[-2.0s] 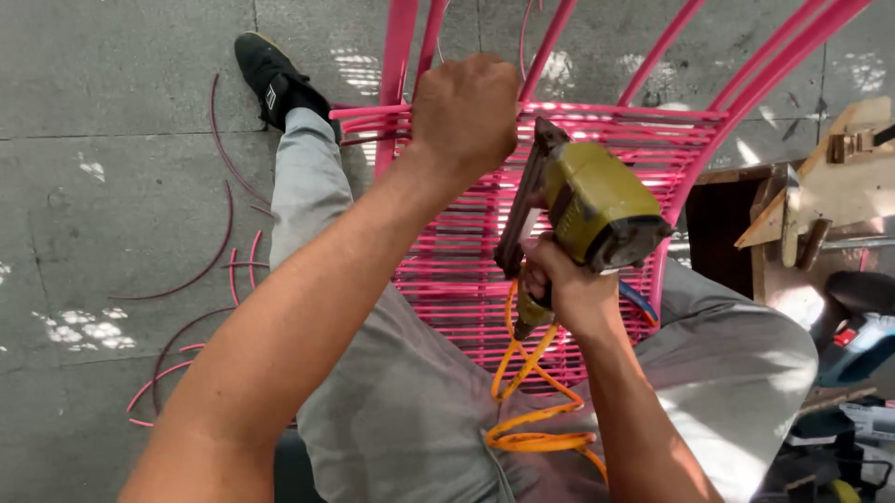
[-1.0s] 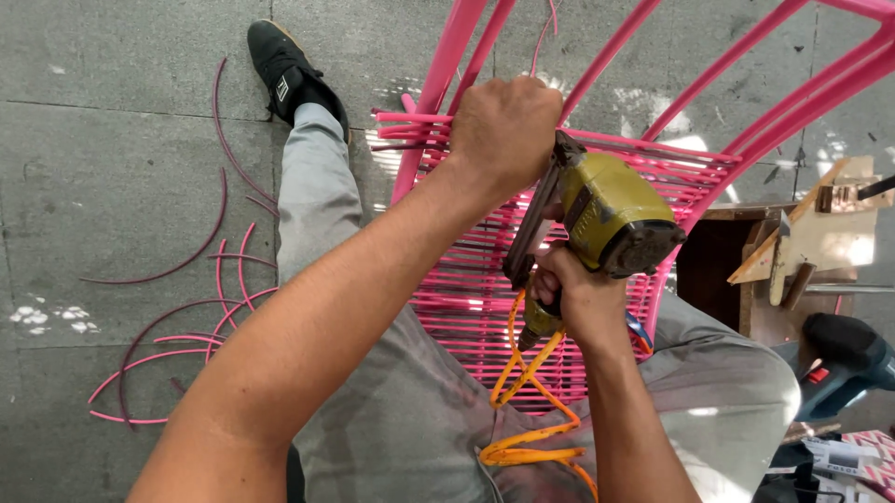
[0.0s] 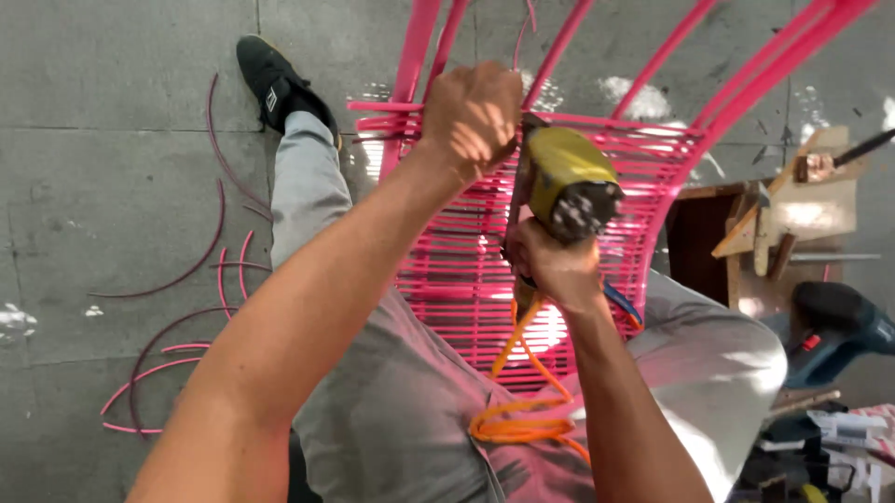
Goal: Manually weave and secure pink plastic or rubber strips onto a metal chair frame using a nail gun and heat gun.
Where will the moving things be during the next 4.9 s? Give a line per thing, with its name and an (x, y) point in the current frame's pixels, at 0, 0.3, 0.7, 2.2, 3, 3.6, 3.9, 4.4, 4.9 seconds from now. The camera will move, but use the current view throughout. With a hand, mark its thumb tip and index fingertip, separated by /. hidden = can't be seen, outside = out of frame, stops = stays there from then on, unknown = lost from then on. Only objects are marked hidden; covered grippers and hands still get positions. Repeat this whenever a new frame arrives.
yellow-green pneumatic nail gun: (562, 196) (629, 215) (686, 269) (490, 270) (482, 273) (485, 277) (495, 266) (507, 216) (493, 223)
left hand: (507, 89)/(497, 108) (527, 92)/(517, 101) (513, 94)/(501, 97) (427, 109)/(405, 102) (423, 106)/(415, 95) (420, 102)/(396, 99) (419, 103)/(391, 96) (431, 117)/(409, 97) (431, 101)/(410, 70)
right hand: (519, 223)/(522, 227) (597, 246)/(593, 228) (698, 319)/(683, 286) (475, 311)/(476, 279) (467, 305)/(472, 282) (479, 308)/(476, 281) (475, 300)/(477, 273) (466, 236)/(474, 243) (459, 247)/(465, 244)

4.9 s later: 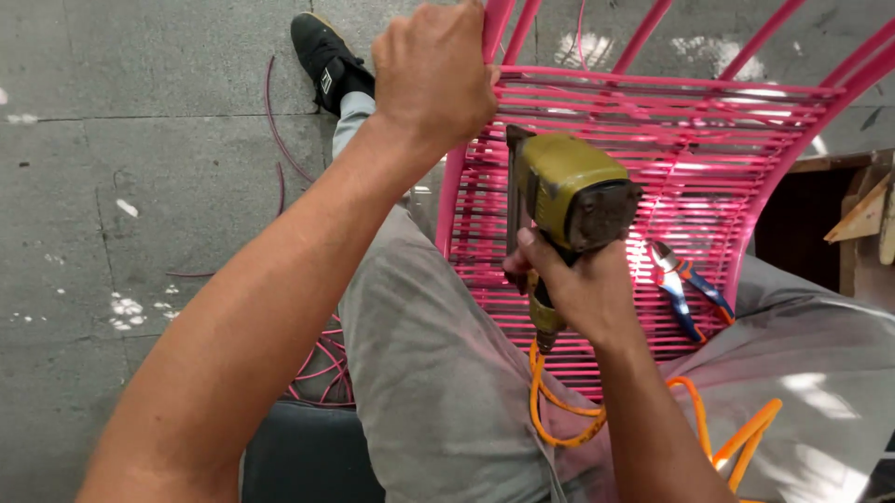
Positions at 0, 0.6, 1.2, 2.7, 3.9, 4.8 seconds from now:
yellow-green pneumatic nail gun: (565, 207) (598, 168) (596, 161) (583, 284) (544, 282) (544, 282)
left hand: (493, 66)/(470, 31) (484, 75)/(475, 45) (488, 76)/(476, 37) (485, 67)/(473, 35) (392, 180)/(385, 167) (404, 186)/(396, 177)
right hand: (525, 235)/(531, 231) (539, 198)/(543, 188) (532, 192)/(538, 173) (573, 334)/(559, 266) (595, 367)/(593, 318) (591, 353)/(589, 309)

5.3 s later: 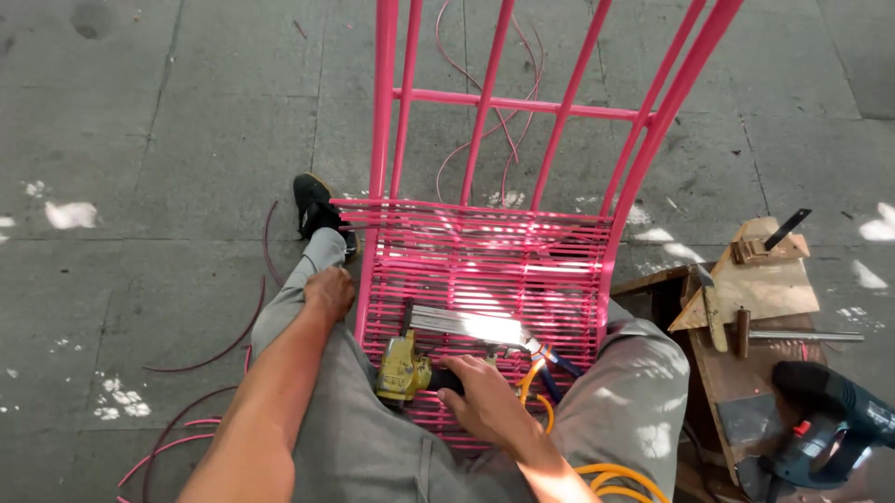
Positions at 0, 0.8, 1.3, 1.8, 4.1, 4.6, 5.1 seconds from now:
right hand: (440, 394)/(440, 360) (447, 401)/(445, 370) (445, 401)/(446, 371) (451, 405)/(450, 374) (635, 312)/(641, 305) (626, 315)/(634, 307) (541, 231)/(531, 227)

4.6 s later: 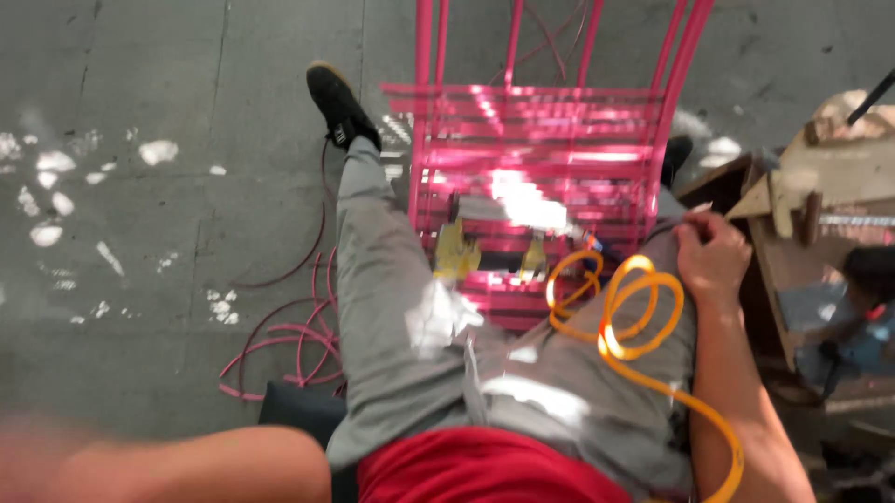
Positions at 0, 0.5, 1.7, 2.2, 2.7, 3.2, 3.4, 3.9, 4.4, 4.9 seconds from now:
short maroon strip piece: hidden (375, 231) (532, 172) (528, 182) hidden hidden hidden hidden (355, 229) (356, 227)
left hand: (91, 213)/(141, 210) (369, 237)/(374, 238) (515, 169)/(524, 156) (521, 170)/(522, 165) (444, 199)/(448, 185) (474, 191)/(476, 182) (472, 191)/(476, 184) (402, 199)/(410, 196) (361, 234)/(361, 231) (361, 234)/(362, 229)
right hand: (678, 226)/(687, 219) (584, 145)/(574, 143) (523, 159)/(530, 166) (526, 169)/(527, 174) (496, 151)/(506, 157) (494, 161)/(501, 166) (490, 156)/(502, 166) (557, 207)/(565, 206) (596, 248)/(598, 243) (594, 247)/(594, 241)

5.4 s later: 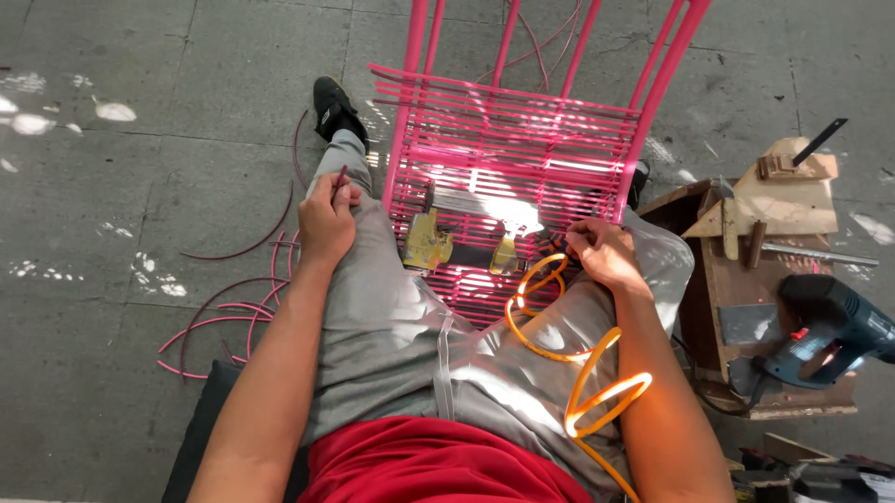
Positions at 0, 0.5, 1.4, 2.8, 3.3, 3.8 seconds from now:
short maroon strip piece: (340, 177) (340, 176) (339, 176) (325, 179) (339, 172) (311, 190)
left hand: (346, 184)/(347, 180) (346, 183)/(348, 179) (345, 184)/(348, 178) (330, 183)/(331, 169) (343, 177)/(344, 167) (323, 192)/(326, 185)
right hand: (571, 235)/(570, 231) (569, 233)/(569, 229) (563, 219)/(566, 217) (481, 151)/(472, 116) (494, 169)/(499, 131) (537, 176)/(522, 149)

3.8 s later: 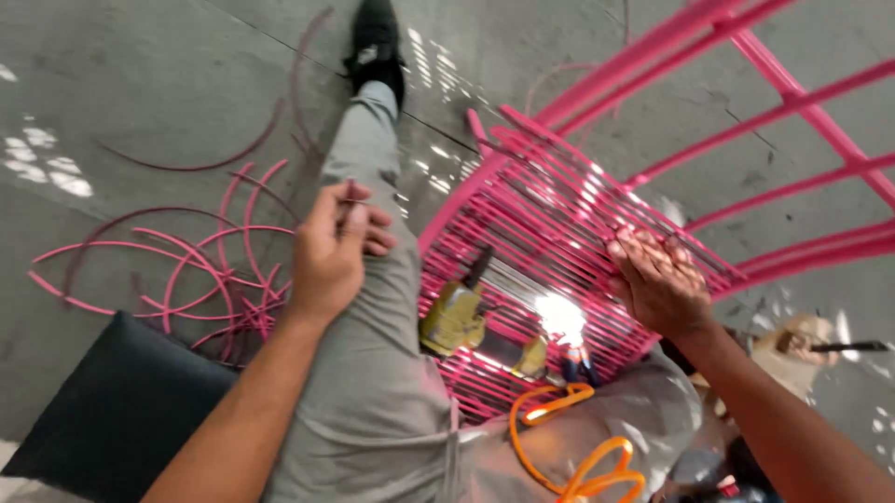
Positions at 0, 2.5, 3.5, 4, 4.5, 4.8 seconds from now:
long pink plastic strip: hidden (260, 242) (260, 242) (278, 212) (110, 183) (266, 250)
left hand: (366, 209)/(372, 194) (276, 336)/(271, 332) (285, 278)/(278, 280) (274, 214)/(259, 205) (70, 191)/(88, 160) (512, 249)/(550, 228)
right hand: (613, 279)/(617, 243) (691, 433)/(701, 426) unknown

